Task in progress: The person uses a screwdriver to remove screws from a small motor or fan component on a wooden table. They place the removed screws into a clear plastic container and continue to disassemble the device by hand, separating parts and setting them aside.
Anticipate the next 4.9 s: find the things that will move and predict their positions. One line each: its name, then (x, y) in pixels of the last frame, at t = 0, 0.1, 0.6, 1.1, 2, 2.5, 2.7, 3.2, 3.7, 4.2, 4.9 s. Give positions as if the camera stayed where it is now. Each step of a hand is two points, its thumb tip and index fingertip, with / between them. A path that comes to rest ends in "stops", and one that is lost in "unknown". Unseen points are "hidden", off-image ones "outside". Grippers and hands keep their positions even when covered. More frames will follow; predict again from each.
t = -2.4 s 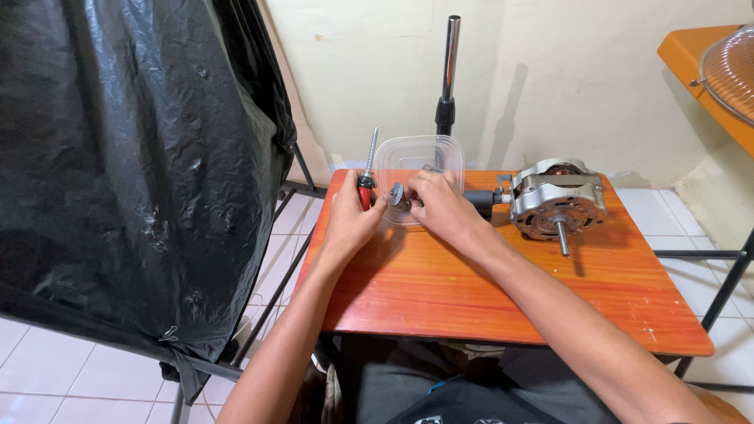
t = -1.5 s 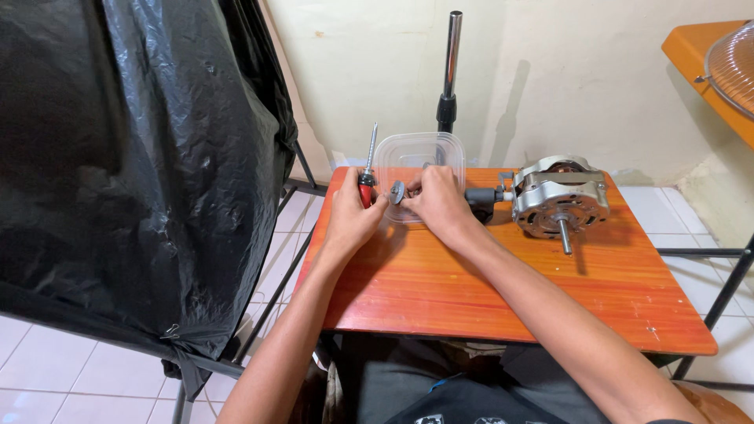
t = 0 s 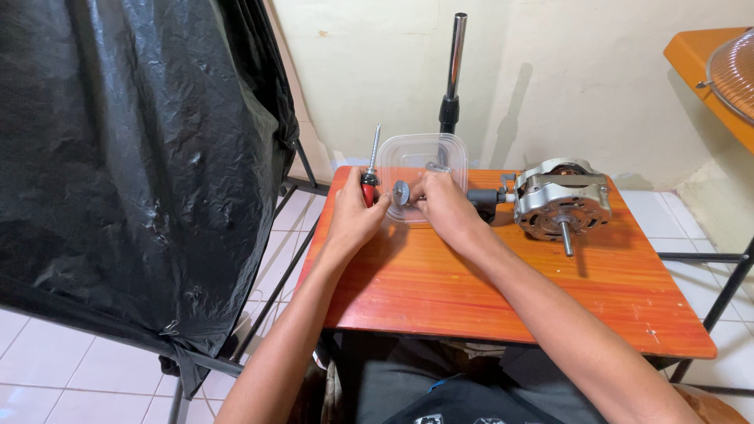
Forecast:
red and black screwdriver: (370, 177) (369, 178) (370, 179) (369, 178) (425, 193) (524, 196) (521, 197) (507, 200) (506, 199) (509, 198) (511, 193)
metal fan motor: (561, 200) (561, 200) (561, 200) (561, 200) (561, 200) (561, 200) (561, 200) (581, 214) stops
left hand: (388, 194)/(372, 181) (387, 195)/(372, 182) (384, 196)/(373, 183) (384, 188)/(372, 182) (443, 200)/(441, 185) (527, 207)/(531, 186) (531, 210)/(523, 197) (513, 224)/(520, 216) (523, 222)/(522, 217) (526, 220)/(532, 215) (530, 212)/(520, 202)
right hand: (422, 205)/(405, 196) (416, 202)/(402, 192) (419, 199)/(415, 199) (418, 213)/(414, 208) (505, 183)/(499, 181) (536, 199)/(527, 198) (534, 205)/(525, 203) (565, 185)/(556, 178) (547, 173)/(538, 163) (542, 177)/(539, 164) (540, 181)/(533, 170)

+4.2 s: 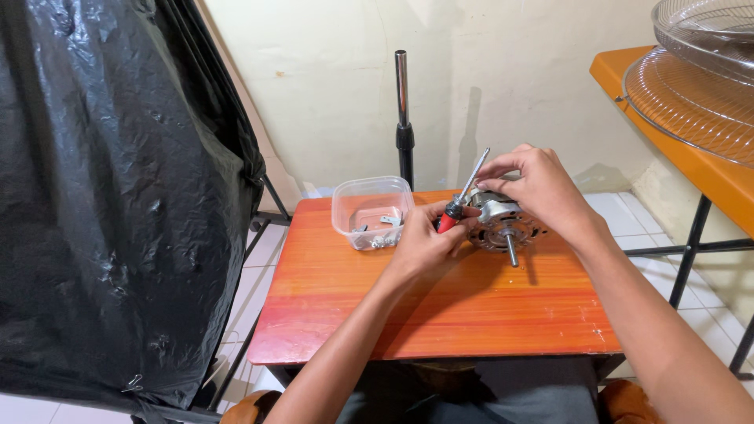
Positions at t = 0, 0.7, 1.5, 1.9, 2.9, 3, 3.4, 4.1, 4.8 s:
red and black screwdriver: (456, 206) (460, 202) (459, 198) (459, 199) (455, 199) (456, 199) (454, 199) (451, 197) (416, 218)
metal fan motor: (504, 218) (505, 220) (504, 220) (504, 221) (503, 218) (504, 218) (504, 217) (496, 214) (484, 213)
left hand: (473, 226)/(480, 220) (477, 218)/(469, 209) (480, 217)/(470, 198) (478, 215)/(473, 199) (477, 208)/(464, 205) (476, 208)/(464, 206) (473, 209)/(461, 204) (468, 203)/(451, 198) (416, 235)/(416, 212)
right hand: (484, 184)/(481, 172) (484, 188)/(477, 178) (482, 186)/(478, 180) (483, 187)/(479, 181) (480, 187)/(475, 178) (481, 181)/(475, 177) (479, 218)/(480, 176) (474, 224)/(479, 166) (466, 220)/(479, 166)

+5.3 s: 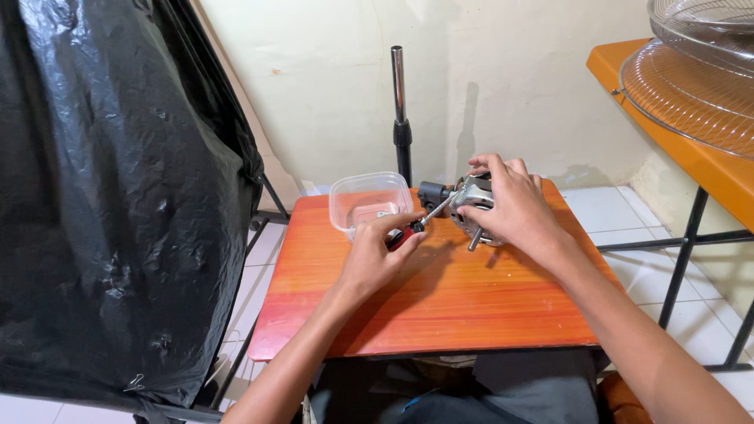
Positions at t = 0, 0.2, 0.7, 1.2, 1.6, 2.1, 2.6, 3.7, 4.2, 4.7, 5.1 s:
red and black screwdriver: (418, 225) (419, 224) (423, 225) (430, 225) stops
left hand: (423, 236)/(422, 214) (425, 235)/(422, 213) (430, 233)/(424, 214) (425, 250)/(438, 224) (426, 227)/(420, 226) (428, 242)/(425, 219) (426, 237)/(423, 221) (424, 226)/(420, 226) (438, 240)/(428, 212) (430, 234)/(429, 222) (434, 227)/(427, 226)

